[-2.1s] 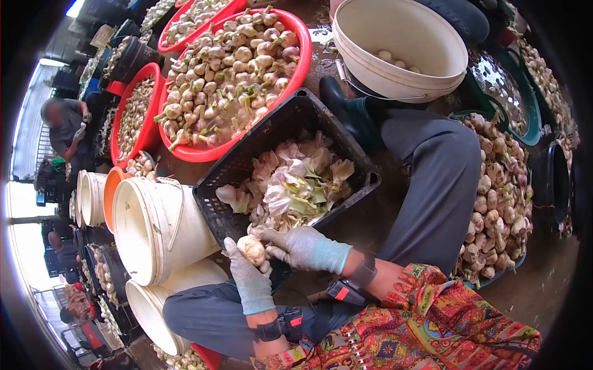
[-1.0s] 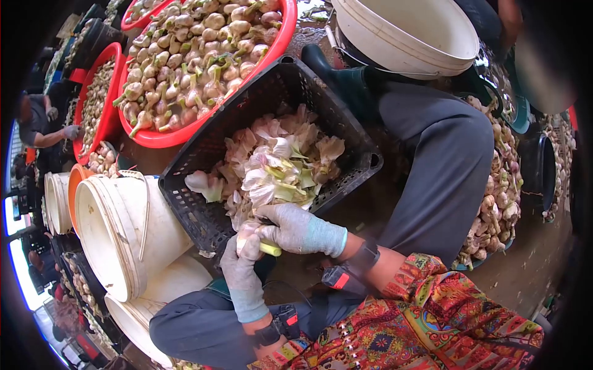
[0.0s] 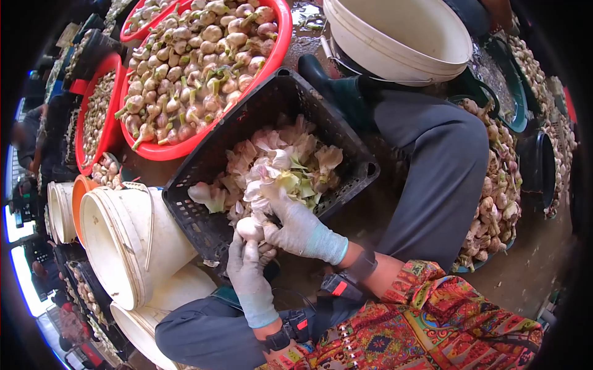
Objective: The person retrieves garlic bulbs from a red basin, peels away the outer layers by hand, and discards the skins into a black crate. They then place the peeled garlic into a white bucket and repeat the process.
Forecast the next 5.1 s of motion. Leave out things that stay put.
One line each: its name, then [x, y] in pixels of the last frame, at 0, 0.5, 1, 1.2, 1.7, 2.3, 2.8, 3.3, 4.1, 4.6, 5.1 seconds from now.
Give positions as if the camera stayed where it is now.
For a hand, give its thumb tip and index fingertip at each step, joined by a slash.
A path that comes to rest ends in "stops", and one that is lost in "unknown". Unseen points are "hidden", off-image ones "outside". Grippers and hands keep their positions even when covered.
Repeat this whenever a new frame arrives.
garlic bulb with green stem: [250, 228] [213, 253] hidden hidden hidden hidden hidden hidden hidden hidden hidden
large pinkish garlic bulb: hidden hidden hidden hidden [187, 109] [237, 257] [251, 265] [257, 247] [249, 238] [234, 236] [261, 244]
small black-handled knife: [271, 218] hidden hidden hidden hidden [257, 251] [267, 239] [276, 229] [269, 217] [271, 212] [273, 207]
left hand: [251, 242]/[247, 228] [217, 269]/[219, 246] [85, 255]/[85, 234] [165, 114]/[167, 113] [190, 101]/[186, 97] [208, 249]/[234, 247] [227, 251]/[247, 252] [235, 250]/[248, 234] [242, 240]/[246, 229] [218, 257]/[226, 230] [248, 246]/[255, 229]
right hand: [266, 222]/[262, 205] [286, 191]/[287, 179] [267, 213]/[273, 204] [270, 208]/[278, 201] [266, 190]/[274, 192] [263, 258]/[244, 235] [273, 249]/[273, 252] [274, 243]/[277, 237] [262, 227]/[262, 220] [276, 200]/[281, 187] [255, 219]/[255, 206]

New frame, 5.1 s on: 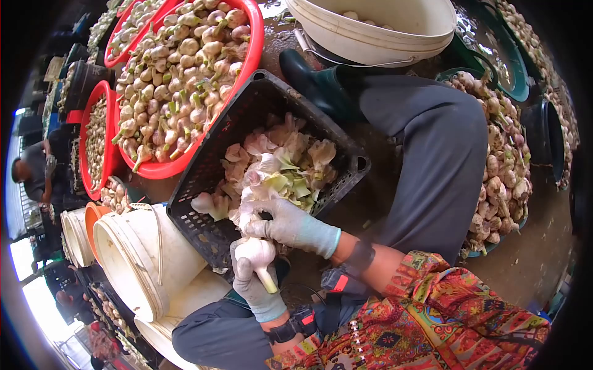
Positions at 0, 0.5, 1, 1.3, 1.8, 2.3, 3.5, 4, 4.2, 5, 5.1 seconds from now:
large pinkish garlic bulb: [255, 253] [235, 252] [250, 237] [256, 214] [287, 200] [253, 220] [244, 247] [247, 250] [244, 253] [271, 254] [261, 251]
small black-handled knife: [263, 216] [258, 242] [273, 214] [282, 184] hidden hidden [274, 231] [274, 221] [273, 218] [269, 214] [292, 170]
left hand: [241, 257]/[249, 239] [220, 267]/[229, 238] [240, 251]/[244, 230] [250, 253]/[244, 231] [265, 237]/[264, 229] [245, 235]/[262, 219] [214, 258]/[249, 229] [218, 254]/[245, 233] [215, 257]/[241, 235] [244, 253]/[268, 243] [239, 250]/[265, 241]
right hand: [246, 230]/[246, 216] [253, 253]/[259, 242] [263, 228]/[256, 217] [265, 196]/[266, 200] [292, 196]/[303, 181] [274, 237]/[269, 217] [263, 245]/[261, 227] [258, 227]/[261, 214] [260, 228]/[267, 218] [251, 228]/[252, 229] [269, 186]/[261, 192]

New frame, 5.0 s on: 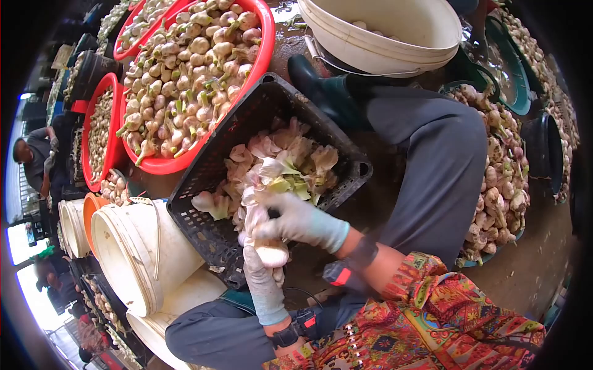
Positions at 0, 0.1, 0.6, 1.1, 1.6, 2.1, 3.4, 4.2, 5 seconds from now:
large pinkish garlic bulb: [271, 253] [261, 250] [261, 249] [238, 262] [178, 315] hidden hidden hidden hidden
garlic bulb with green stem: hidden hidden hidden hidden hidden hidden [231, 247] [241, 258] [224, 259]
small black-handled knife: [272, 213] [298, 170] hidden hidden hidden hidden hidden [272, 241] [265, 239]
left hand: [244, 250]/[269, 243] [239, 248]/[265, 241] [260, 249]/[252, 240] [258, 260]/[221, 253] [167, 323]/[173, 306] [95, 212]/[101, 194] [232, 250]/[226, 235] [240, 260]/[238, 247] [211, 273]/[219, 248]
right hand: [254, 226]/[254, 227] [275, 185]/[266, 190] [257, 221]/[265, 218] [247, 226]/[254, 214] [261, 225]/[271, 220] [263, 217]/[262, 206] [255, 253]/[243, 229] [261, 253]/[265, 239] [272, 205]/[278, 198]

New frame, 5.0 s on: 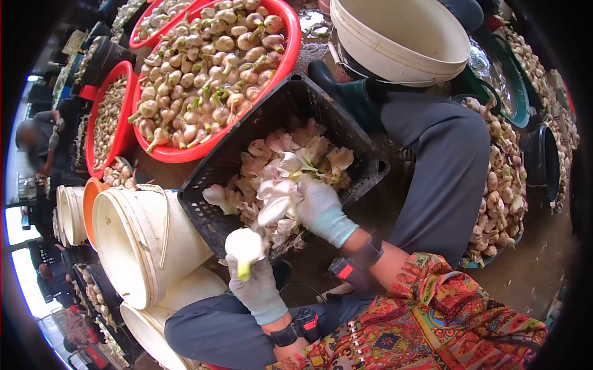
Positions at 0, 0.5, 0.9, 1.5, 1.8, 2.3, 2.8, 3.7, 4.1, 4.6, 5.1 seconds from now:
garlic bulb with green stem: [244, 246] [255, 236] [264, 225] [254, 229] [255, 231] [263, 227] [231, 243] hidden hidden hidden hidden
small black-handled knife: [289, 226] [285, 224] [286, 218] [280, 202] [283, 202] [290, 201] hidden hidden hidden hidden hidden
left hand: [229, 260]/[238, 236] [245, 247]/[244, 227] [267, 236]/[256, 223] [255, 249]/[236, 238] [257, 251]/[252, 233] [261, 245]/[263, 232] [232, 263]/[242, 251] [251, 76]/[237, 71] [249, 90]/[245, 79] [256, 97]/[251, 82] [231, 64]/[235, 67]
right hand: [293, 197]/[298, 191] [273, 232]/[283, 230] [277, 219]/[279, 214] [275, 203]/[282, 197] [283, 204]/[277, 204] [271, 210]/[270, 213] [284, 211]/[290, 210] [280, 200]/[288, 200] [277, 191]/[286, 195] [279, 182]/[282, 189] [284, 184]/[284, 184]

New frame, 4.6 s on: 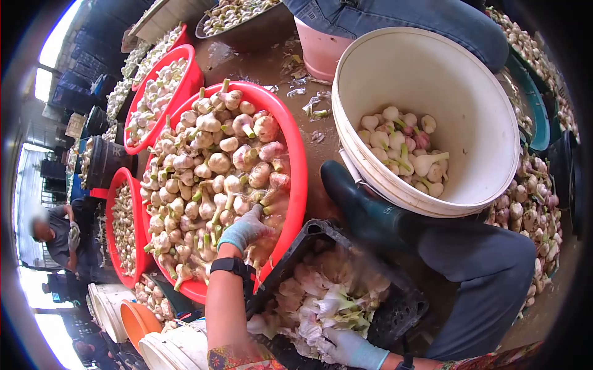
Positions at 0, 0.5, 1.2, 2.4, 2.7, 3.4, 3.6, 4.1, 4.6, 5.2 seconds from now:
garlic bulb with long stem: hidden [240, 240] outside outside outside outside outside outside outside [322, 368]
small black-handled knife: hidden hidden outside hidden hidden hidden [335, 358] [329, 364] [346, 356] [334, 362]
left hand: [272, 233]/[261, 208] [232, 239]/[237, 229] outside outside outside outside outside outside/[306, 368] outside outside
right hand: [319, 343]/[323, 342] [324, 349]/[324, 342] outside [324, 368]/[318, 369] outside outside [328, 369]/[327, 366] outside/[325, 362] [330, 367]/[328, 354] outside/[314, 361]

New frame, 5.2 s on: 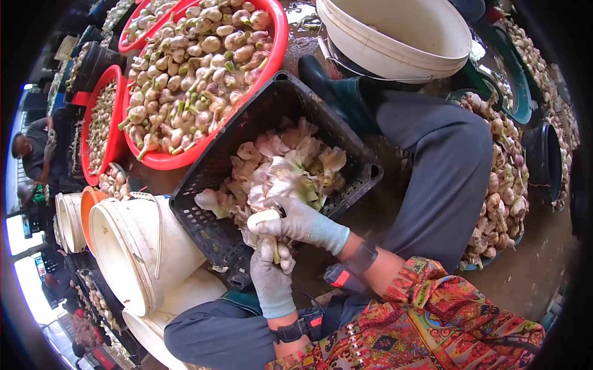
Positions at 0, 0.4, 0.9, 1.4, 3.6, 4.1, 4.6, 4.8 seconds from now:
garlic bulb with long stem: [265, 223] [260, 223] [245, 234] [257, 218] hidden hidden hidden hidden
small black-handled knife: [279, 211] [286, 197] [279, 205] [272, 214] hidden hidden hidden hidden
left hand: [260, 242]/[276, 234] [259, 247]/[260, 239] [245, 258]/[249, 249] [263, 252]/[254, 237] unknown
right hand: [256, 226]/[258, 213] [266, 205]/[266, 201] [246, 232]/[249, 216] [247, 222]/[252, 211] unknown

